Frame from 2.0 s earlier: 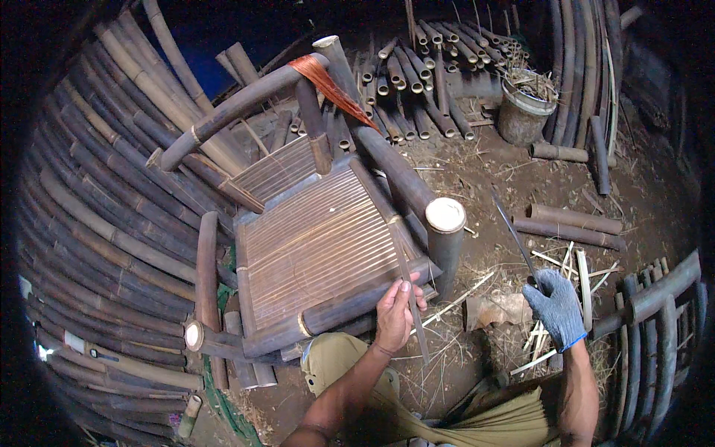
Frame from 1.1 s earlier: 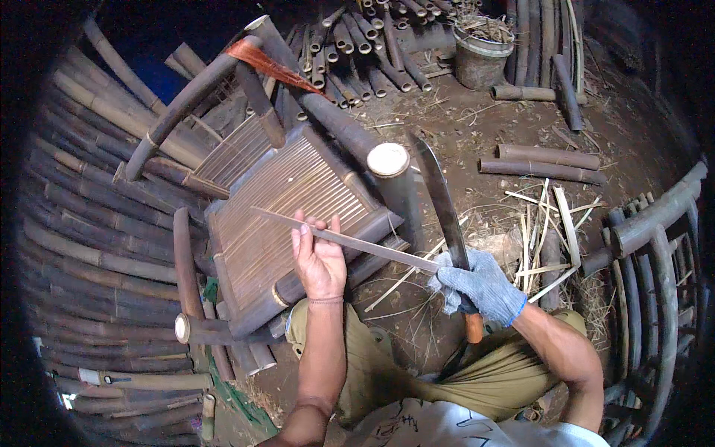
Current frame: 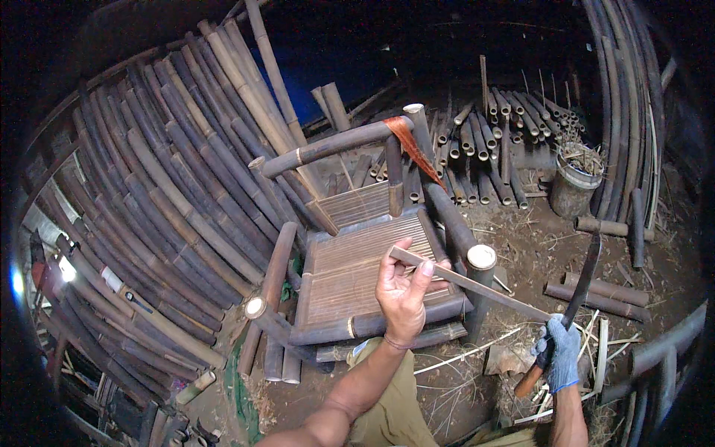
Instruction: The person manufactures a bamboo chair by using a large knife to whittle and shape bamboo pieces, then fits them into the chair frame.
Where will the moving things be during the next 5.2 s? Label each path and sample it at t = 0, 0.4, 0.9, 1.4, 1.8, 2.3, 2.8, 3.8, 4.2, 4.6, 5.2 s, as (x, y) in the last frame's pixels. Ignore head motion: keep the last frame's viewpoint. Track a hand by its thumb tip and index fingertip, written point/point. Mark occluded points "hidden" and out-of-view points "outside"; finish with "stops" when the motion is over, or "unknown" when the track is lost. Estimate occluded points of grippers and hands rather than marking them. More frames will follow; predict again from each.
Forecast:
large knife with orange wooden handle: (574, 304) (527, 318) (521, 214) (503, 220) (505, 217) (494, 221) (486, 220) (498, 223) (502, 225) (499, 225) (492, 224)
thin flat bamboo strip: (471, 286) (430, 277) (376, 203) (359, 188) (363, 184) (383, 167) (410, 174) (368, 188) (364, 190) (361, 184) (360, 185)
left hand: (423, 263)/(408, 239) (397, 255)/(407, 249) (410, 202)/(394, 206) (390, 185)/(375, 190) (390, 177)/(377, 183) (370, 126)/(376, 124) (381, 137)/(388, 133) (403, 188)/(387, 194) (396, 185)/(383, 193) (386, 175)/(381, 178) (388, 178)/(384, 181)
right hand: (551, 319)/(551, 322) (513, 338)/(510, 345) (501, 213)/(495, 213) (488, 221)/(481, 223) (487, 223)/(483, 225) (472, 228)/(470, 226) (461, 231)/(456, 229) (478, 235)/(473, 238) (483, 236)/(479, 239) (480, 234)/(474, 235) (478, 228)/(478, 225)

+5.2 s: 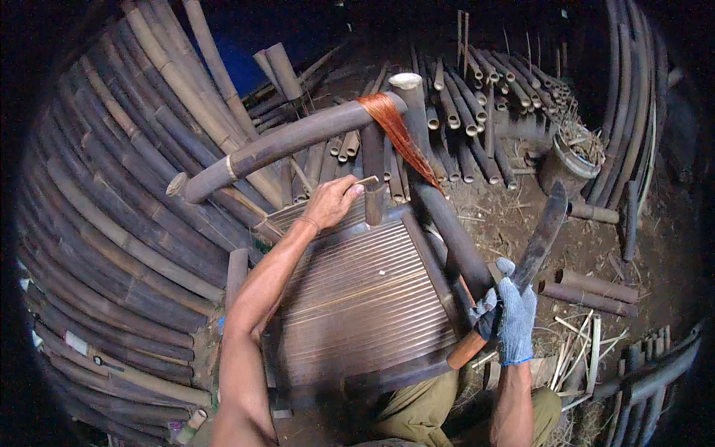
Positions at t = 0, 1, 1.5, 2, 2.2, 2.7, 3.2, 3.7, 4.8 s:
large knife with orange wooden handle: (523, 272) (480, 315) (474, 353) (464, 376) (461, 379) (454, 378) (500, 393) (484, 388) (492, 384)
thin flat bamboo strip: (322, 197) (394, 188) (406, 249) (406, 283) (402, 286) (383, 289) (404, 342) (392, 350) (331, 202)
left hand: (362, 185)/(356, 186) (352, 52)/(366, 49) (382, 123)/(395, 88) (381, 193)/(385, 145) (375, 196)/(382, 152) (334, 185)/(366, 190) (346, 289)/(351, 287) (347, 308)/(358, 308) (374, 205)/(358, 202)
right hand: (505, 279)/(501, 267) (441, 336)/(424, 318) (441, 361)/(436, 365) (427, 391)/(426, 395) (422, 396)/(418, 394) (411, 391)/(412, 391) (471, 393)/(471, 395) (452, 398)/(450, 396) (462, 398)/(484, 376)

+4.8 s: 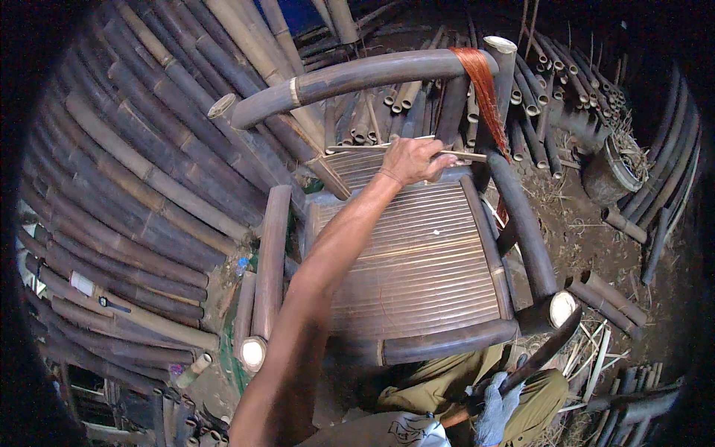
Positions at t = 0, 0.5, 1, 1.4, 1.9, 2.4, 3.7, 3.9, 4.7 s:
large knife with orange wooden handle: (525, 370) (512, 313) (491, 198) (473, 186) (456, 193) (449, 189) (455, 211) (445, 186) (426, 151)
thin flat bamboo strip: (408, 150) (402, 147) (400, 141) (394, 143) (395, 141) (387, 143) (375, 131) (380, 130) (377, 144)
left hand: (455, 162)/(435, 156) (442, 150)/(425, 145) (429, 143)/(418, 142) (429, 143)/(419, 140) (427, 144)/(414, 139) (429, 142)/(418, 135) (360, 166)/(350, 131) (350, 170)/(345, 136) (362, 175)/(354, 140)
right hand: (496, 378)/(518, 361) (492, 324)/(515, 302) (469, 207)/(490, 181) (469, 197)/(488, 168) (457, 211)/(470, 183) (453, 206)/(468, 175) (447, 244)/(463, 198) (449, 221)/(446, 177) (424, 166)/(421, 131)

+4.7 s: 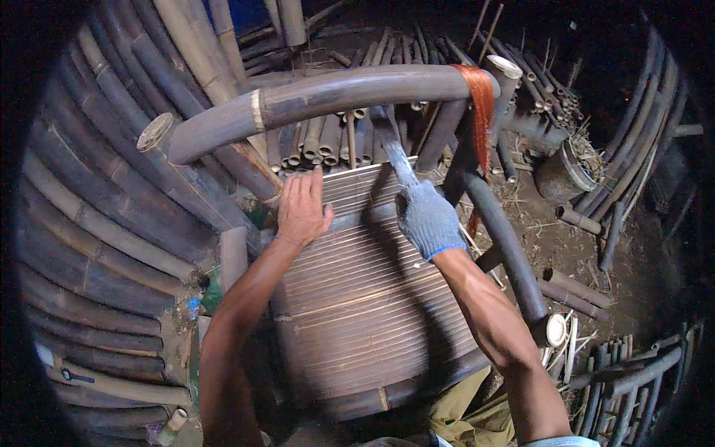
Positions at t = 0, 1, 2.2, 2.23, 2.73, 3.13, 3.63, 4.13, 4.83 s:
large knife with orange wooden handle: (407, 179) (363, 225) (468, 302) stops
left hand: (329, 206)/(320, 166) (271, 176)/(275, 149) (355, 199)/(349, 160) (355, 198)/(347, 159) (330, 165)/(330, 134) (332, 174)/(339, 144) (335, 172)/(347, 147) (330, 167)/(347, 156) (337, 172)/(353, 168)
right hand: (407, 198)/(405, 157) (381, 266)/(369, 223) (372, 218)/(397, 200) (362, 207)/(385, 195) (433, 138)/(439, 134) (360, 145)/(361, 144) (364, 147)/(357, 139) (384, 187)/(394, 166) (354, 197)/(359, 200)

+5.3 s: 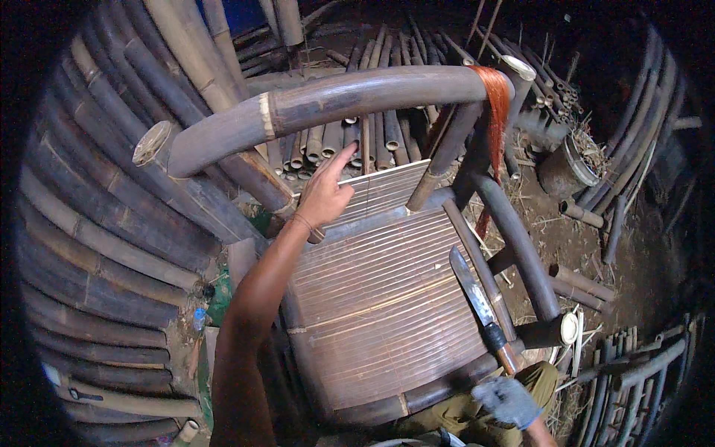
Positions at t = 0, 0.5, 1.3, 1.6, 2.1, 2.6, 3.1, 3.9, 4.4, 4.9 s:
large knife with orange wooden handle: (483, 307) (483, 307) (483, 307) (483, 307) (483, 307) (473, 312) (619, 284) (560, 374) (600, 338) (608, 349)
thin flat bamboo strip: hidden hidden hidden hidden hidden hidden hidden hidden (582, 348) (595, 343)
left hand: (347, 186)/(351, 144) (351, 200)/(350, 169) (358, 184)/(354, 170) (360, 184)/(352, 177) (364, 184)/(346, 174) (323, 186)/(311, 159) (526, 369)/(534, 356) (481, 416)/(478, 414) (553, 375)/(549, 369) (576, 381)/(573, 371)
right hand: (475, 393)/(485, 396) (416, 236)/(441, 200) (491, 186)/(479, 193) (368, 260)/(376, 267) (408, 387)/(411, 372) (479, 347)/(500, 320) (606, 341)/(614, 318) (545, 387)/(546, 393) (580, 353)/(581, 354) (604, 377)/(614, 361)

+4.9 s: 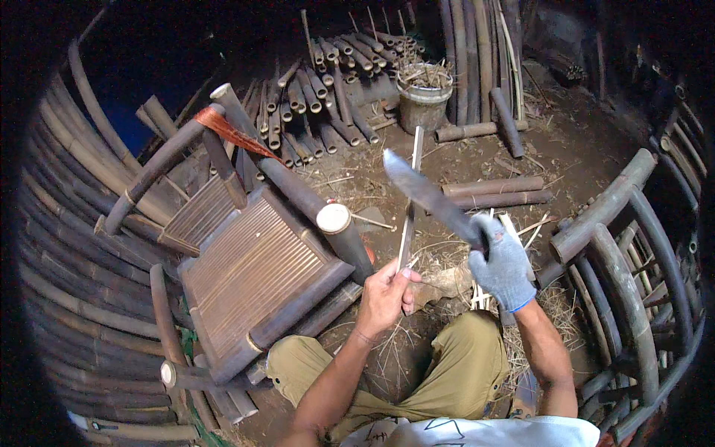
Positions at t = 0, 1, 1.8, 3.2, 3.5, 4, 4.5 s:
large knife with orange wooden handle: (452, 216) (398, 270) (430, 212) (407, 233) (412, 199) (485, 160) (494, 283)
thin flat bamboo strip: (409, 218) (398, 214) (351, 328) (376, 241) (397, 243) (420, 269) (438, 249)
left hand: (408, 270)/(411, 263) (386, 278)/(402, 270) (400, 271)/(381, 258) (366, 296)/(375, 273) (386, 312)/(386, 281) (376, 336)/(377, 306) (425, 239)/(423, 222)
right hand: (475, 250)/(477, 224) (417, 296)/(436, 281) (404, 241)/(406, 251) (419, 260)/(440, 252) (429, 228)/(451, 224) (473, 182)/(478, 199) (489, 292)/(487, 290)

